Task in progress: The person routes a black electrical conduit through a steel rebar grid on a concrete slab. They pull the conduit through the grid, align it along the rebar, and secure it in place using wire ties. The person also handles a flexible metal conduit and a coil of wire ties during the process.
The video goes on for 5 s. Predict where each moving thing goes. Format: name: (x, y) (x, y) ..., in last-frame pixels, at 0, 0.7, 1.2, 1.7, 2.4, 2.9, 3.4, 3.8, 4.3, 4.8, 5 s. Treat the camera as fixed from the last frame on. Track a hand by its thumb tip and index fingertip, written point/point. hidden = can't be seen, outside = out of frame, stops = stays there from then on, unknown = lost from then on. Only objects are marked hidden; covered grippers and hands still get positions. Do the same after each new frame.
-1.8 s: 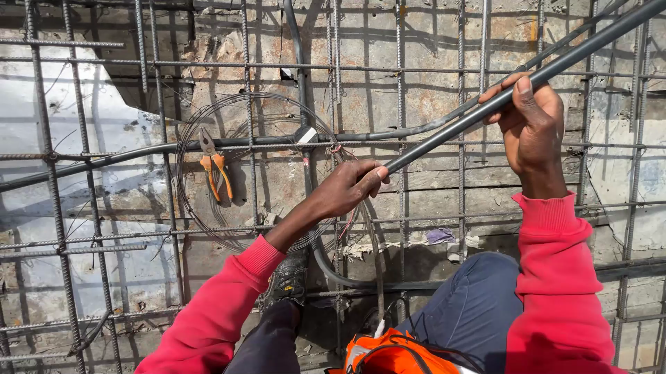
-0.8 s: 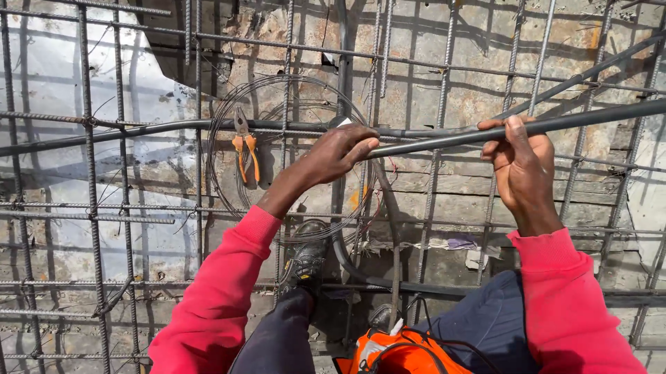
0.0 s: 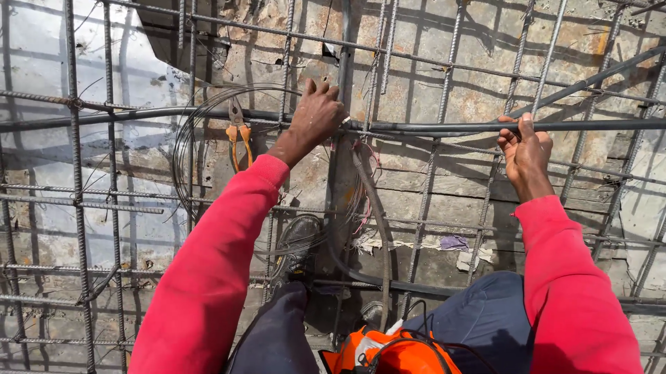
black rigid conduit pipe: (517, 127) (532, 127) (550, 136) (527, 126) (529, 123) (515, 124) (511, 123) (515, 121) (502, 121) (513, 125) (518, 125)
left hand: (346, 113)/(333, 118) (360, 127)/(358, 120) (360, 122)/(356, 118) (357, 122)/(353, 117) (358, 122)/(352, 117) (351, 131)/(354, 104) (352, 131)/(357, 101) (353, 131)/(355, 105) (354, 129)/(356, 100) (355, 130)/(358, 108) (356, 130)/(358, 108)
right hand: (525, 112)/(518, 120) (505, 115)/(497, 121) (489, 121)/(481, 127) (486, 116)/(478, 123) (483, 113)/(478, 122) (507, 112)/(501, 119) (497, 111)/(491, 119) (474, 111)/(471, 118) (482, 112)/(481, 123) (473, 114)/(473, 127) (473, 115)/(469, 129)

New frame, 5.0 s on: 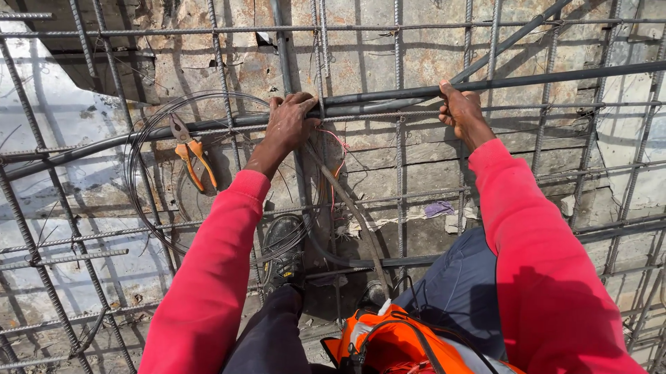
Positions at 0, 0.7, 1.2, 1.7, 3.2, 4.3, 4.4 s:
black rigid conduit pipe: (489, 84) (489, 80) (486, 83) (477, 83) (555, 93) (83, 132) (83, 128)
left hand: (321, 124)/(319, 99) (318, 123)/(317, 100) (321, 125)/(320, 99) (322, 123)/(321, 98) (388, 167)/(386, 170) (85, 142)/(104, 128) (91, 138)/(110, 124)
right hand: (441, 81)/(440, 96) (413, 96)/(401, 82) (392, 95)/(391, 89) (386, 94)/(389, 93) (392, 166)/(396, 163) (352, 198)/(336, 206) (346, 196)/(341, 202)

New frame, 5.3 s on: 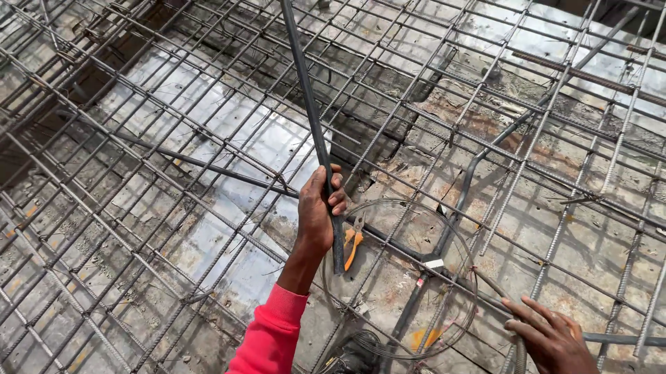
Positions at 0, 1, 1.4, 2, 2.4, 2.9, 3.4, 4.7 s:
black rigid conduit pipe: (316, 130) (356, 168) (358, 161) (507, 242) (510, 241) (532, 211) (521, 208) (409, 117)
flexible metal spring conduit: (517, 332) outside outside outside outside outside outside outside
left hand: (324, 169)/(336, 170) (354, 199)/(366, 199) (358, 202)/(371, 202) (471, 273)/(480, 282) (490, 270)/(502, 281) (485, 273)/(491, 287) (488, 267)/(495, 283) (383, 215)/(398, 226)
right hand: (520, 336)/(506, 326) (488, 368)/(508, 356) (501, 337)/(505, 358) (515, 357)/(500, 372) (506, 360)/outside (484, 362)/outside outside outside

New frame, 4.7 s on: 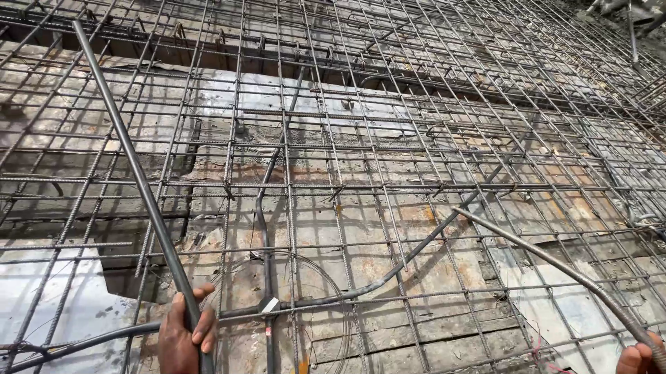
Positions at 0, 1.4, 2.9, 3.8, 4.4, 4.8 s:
black rigid conduit pipe: (149, 197) (184, 144) (234, 162) (224, 159) (227, 164) (229, 165)
flexible metal spring conduit: (567, 270) (439, 249) (461, 244) (437, 269) (437, 251) (441, 263)
left hand: (177, 298)/(201, 297) (200, 160)/(225, 157) (261, 179)/(272, 177) (245, 175)/(258, 175) (250, 179)/(257, 178) (253, 178)/(262, 174)
right hand: (640, 347)/(655, 335) (537, 315)/(540, 322) (580, 352)/(573, 318) (540, 373)/(537, 362) (549, 351)/(538, 322) (540, 348)/(522, 312)

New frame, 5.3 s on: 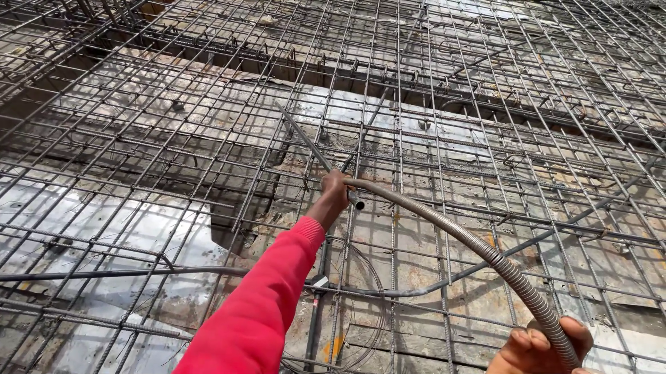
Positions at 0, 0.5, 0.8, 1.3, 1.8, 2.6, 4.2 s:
black rigid conduit pipe: (321, 157) (312, 137) (381, 175) (359, 233) (360, 239) (333, 205) (280, 234)
flexible metal spring conduit: (484, 252) (541, 242) (405, 277) (356, 315) (332, 331) (413, 291) (397, 255)
left hand: (337, 175)/(346, 176) (323, 178)/(332, 181) (352, 213)/(360, 225) (350, 261)/(351, 275) (340, 278)/(344, 290) (325, 227)/(334, 243) (279, 193)/(283, 202)
right hand: (579, 365)/(569, 327) (591, 348)/(588, 322) (418, 315)/(397, 303) (350, 330)/(348, 315) (340, 361)/(322, 350) (398, 294)/(417, 280) (390, 300)/(387, 301)

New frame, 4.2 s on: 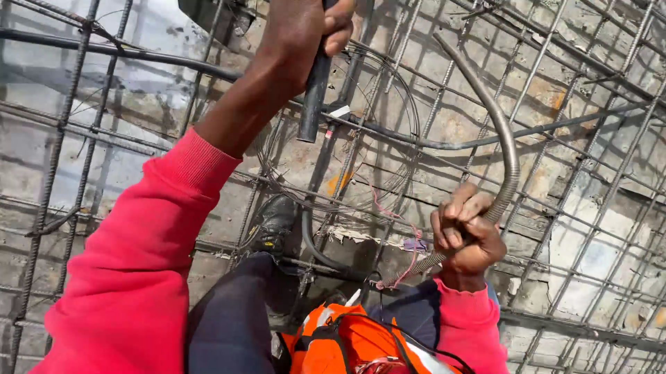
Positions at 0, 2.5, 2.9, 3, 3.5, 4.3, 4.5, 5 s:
black rigid conduit pipe: (317, 73) outside outside outside outside outside outside (417, 17)
flexible metal spring conduit: (510, 161) hidden (372, 175) (372, 174) (367, 178) (353, 193) (341, 194) (347, 206)
left hand: outside/(333, 3) outside outside outside outside outside outside/(415, 19) (407, 49)/(417, 73)

